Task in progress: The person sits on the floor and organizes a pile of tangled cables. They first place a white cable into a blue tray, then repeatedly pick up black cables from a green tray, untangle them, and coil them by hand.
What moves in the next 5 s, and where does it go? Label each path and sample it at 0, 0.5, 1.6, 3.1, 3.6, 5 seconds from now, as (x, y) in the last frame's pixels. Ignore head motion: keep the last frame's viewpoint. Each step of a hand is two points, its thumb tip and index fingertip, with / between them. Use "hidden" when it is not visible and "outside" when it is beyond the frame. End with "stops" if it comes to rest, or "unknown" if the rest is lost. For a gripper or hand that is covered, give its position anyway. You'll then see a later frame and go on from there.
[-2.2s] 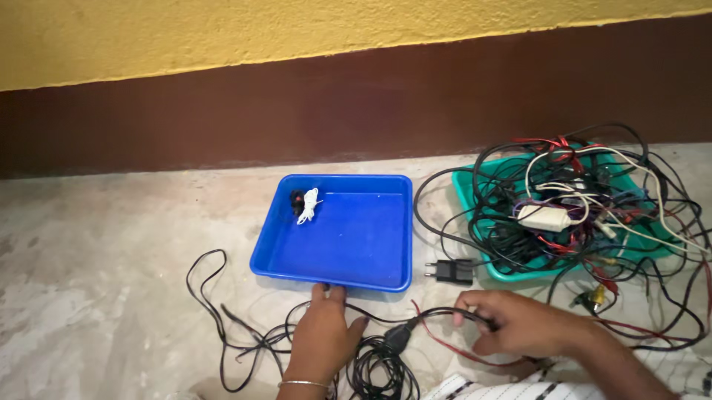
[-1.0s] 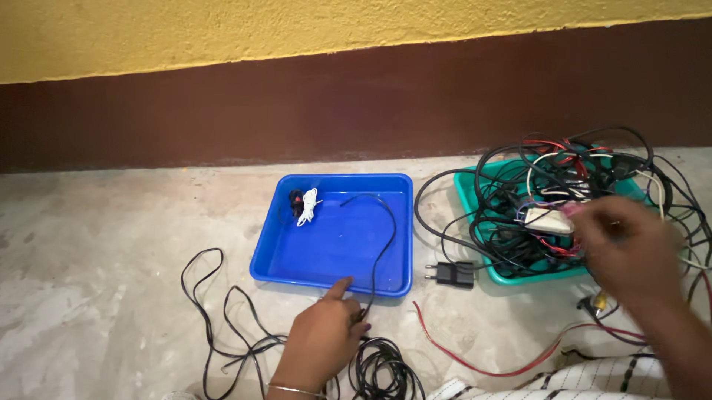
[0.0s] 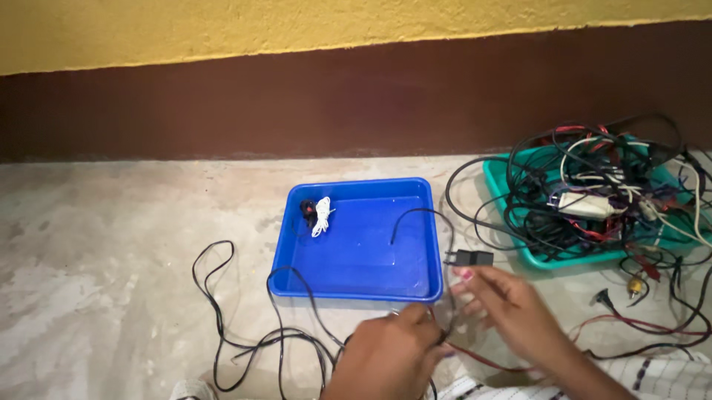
thin black cable: (443, 333) (389, 361) (448, 300) (412, 329) (409, 340) (449, 341)
left hand: (446, 358)/(433, 345) (341, 288)/(327, 259) (444, 303)/(461, 284) (412, 320)/(415, 285) (403, 306)/(399, 281) (426, 347)/(456, 321)
right hand: (466, 280)/(452, 274) (499, 285)/(475, 279) (471, 290)/(453, 257) (450, 323)/(449, 327) (419, 359)/(416, 360) (481, 329)/(482, 349)

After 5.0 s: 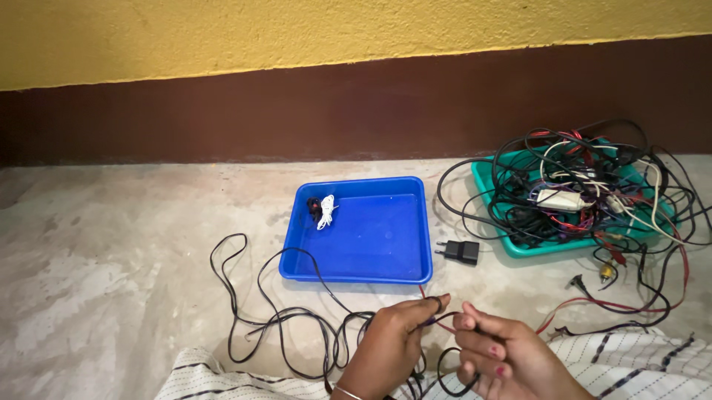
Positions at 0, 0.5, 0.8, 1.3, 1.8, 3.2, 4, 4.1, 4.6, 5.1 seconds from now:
thin black cable: (439, 319) (452, 318) (455, 326) (450, 319) (434, 313) (375, 313) (398, 329) (406, 324) (418, 320) (408, 325)
left hand: (419, 324)/(445, 300) (427, 338)/(454, 308) (436, 344)/(455, 320) (434, 336)/(441, 327) (430, 319)/(444, 332) (331, 274)/(343, 280) (380, 284)/(393, 297) (398, 293)/(412, 308) (415, 300)/(434, 318) (396, 286)/(418, 295)
right hand: (470, 310)/(470, 326) (483, 309)/(481, 316) (487, 305)/(486, 309) (509, 277)/(495, 304) (478, 319)/(469, 300) (435, 320)/(432, 318) (504, 301)/(523, 215) (467, 302)/(465, 243) (441, 303)/(438, 280) (429, 313)/(422, 314)

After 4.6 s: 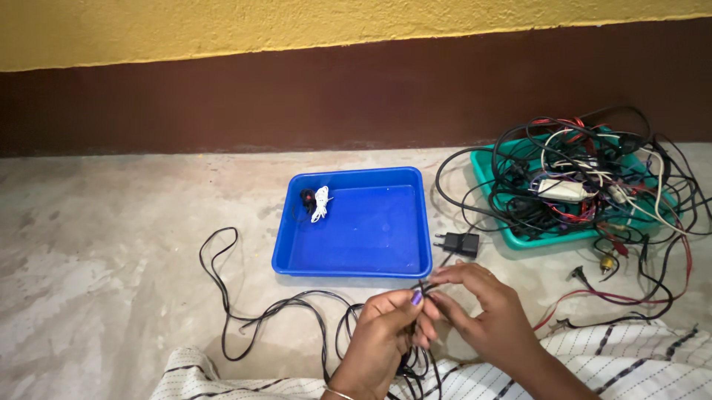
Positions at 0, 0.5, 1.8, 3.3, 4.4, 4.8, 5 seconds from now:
thin black cable: (417, 317) (406, 321) (397, 322) (434, 305) (410, 304) (415, 322) (411, 299)
left hand: (414, 296)/(433, 314) (395, 281)/(418, 290) (389, 273)/(398, 265) (429, 306)/(444, 314) (406, 291)/(410, 308) (415, 289)/(431, 315) (390, 274)/(426, 279)
right hand: (440, 298)/(438, 275) (428, 308)/(420, 310) (418, 328)/(423, 346) (470, 270)/(473, 265) (485, 292)/(471, 275) (440, 298)/(427, 283) (433, 308)/(424, 298)

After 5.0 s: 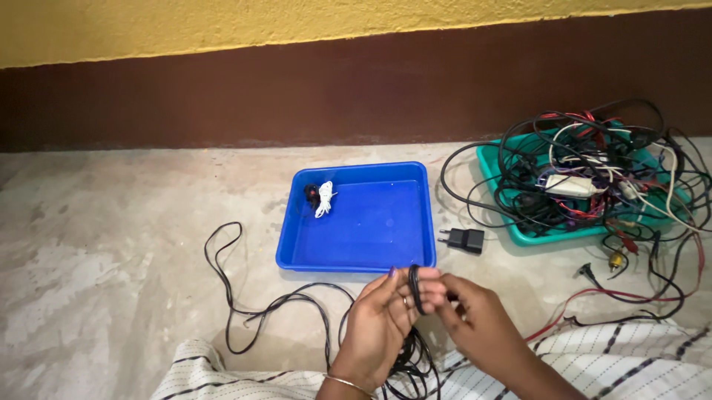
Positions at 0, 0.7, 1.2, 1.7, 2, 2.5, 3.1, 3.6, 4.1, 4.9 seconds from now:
thin black cable: (415, 294) (397, 303) (447, 303) (451, 310) (451, 306) (397, 302) (398, 302) (394, 308) (404, 308) (406, 307)
left hand: (394, 269)/(430, 274) (367, 259)/(386, 242) (441, 316)/(438, 312) (442, 310)/(444, 328) (441, 302)/(445, 332) (357, 253)/(386, 248) (382, 258)/(399, 251) (385, 267)/(404, 264) (398, 276)/(415, 285) (408, 279)/(407, 271)
right hand: (437, 303)/(428, 293) (431, 350)/(433, 340) (477, 313)/(476, 304) (511, 282)/(497, 278) (517, 276)/(505, 279) (438, 333)/(426, 325) (434, 343)/(431, 337) (437, 340)/(458, 340) (463, 289)/(459, 266) (554, 236)/(544, 219)

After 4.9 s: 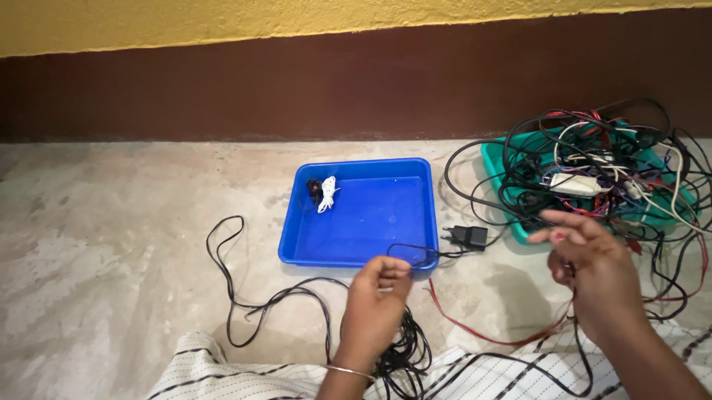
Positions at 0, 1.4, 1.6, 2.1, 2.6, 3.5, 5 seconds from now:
thin black cable: (406, 306) (434, 295) (438, 290) (424, 300) (401, 304) (422, 310) (433, 348)
left hand: (408, 277)/(407, 269) (436, 295)/(430, 264) (434, 297)/(432, 262) (411, 274)/(412, 274) (386, 283)/(385, 283) (427, 312)/(415, 314) (454, 297)/(512, 376)
right hand: (555, 236)/(545, 219) (448, 291)/(443, 280) (454, 293)/(443, 269) (505, 260)/(501, 253) (649, 215)/(649, 203) (516, 244)/(517, 219) (452, 330)/(437, 299)

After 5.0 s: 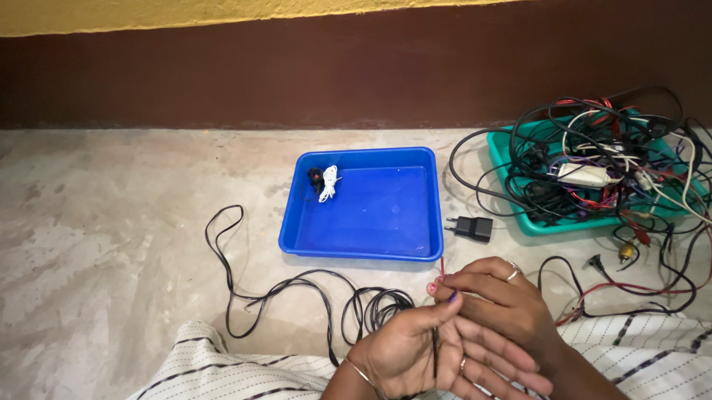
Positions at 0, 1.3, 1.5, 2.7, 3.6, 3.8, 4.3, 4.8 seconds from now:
thin black cable: (434, 339) (386, 323) (388, 323) (388, 314) (430, 317) (436, 314) (452, 314) (453, 310)
left hand: (455, 288)/(512, 367) (315, 235)/(336, 251) (315, 235)/(337, 249) (335, 232)/(356, 226) (436, 277)/(445, 290) (449, 290)/(453, 304) (488, 341)/(455, 331) (451, 291)/(459, 327)
right hand: (453, 322)/(439, 290) (401, 339)/(403, 322) (406, 333)/(412, 325) (412, 332)/(443, 357) (454, 319)/(453, 339) (457, 317)/(454, 332) (486, 290)/(488, 316) (489, 287)/(490, 283)

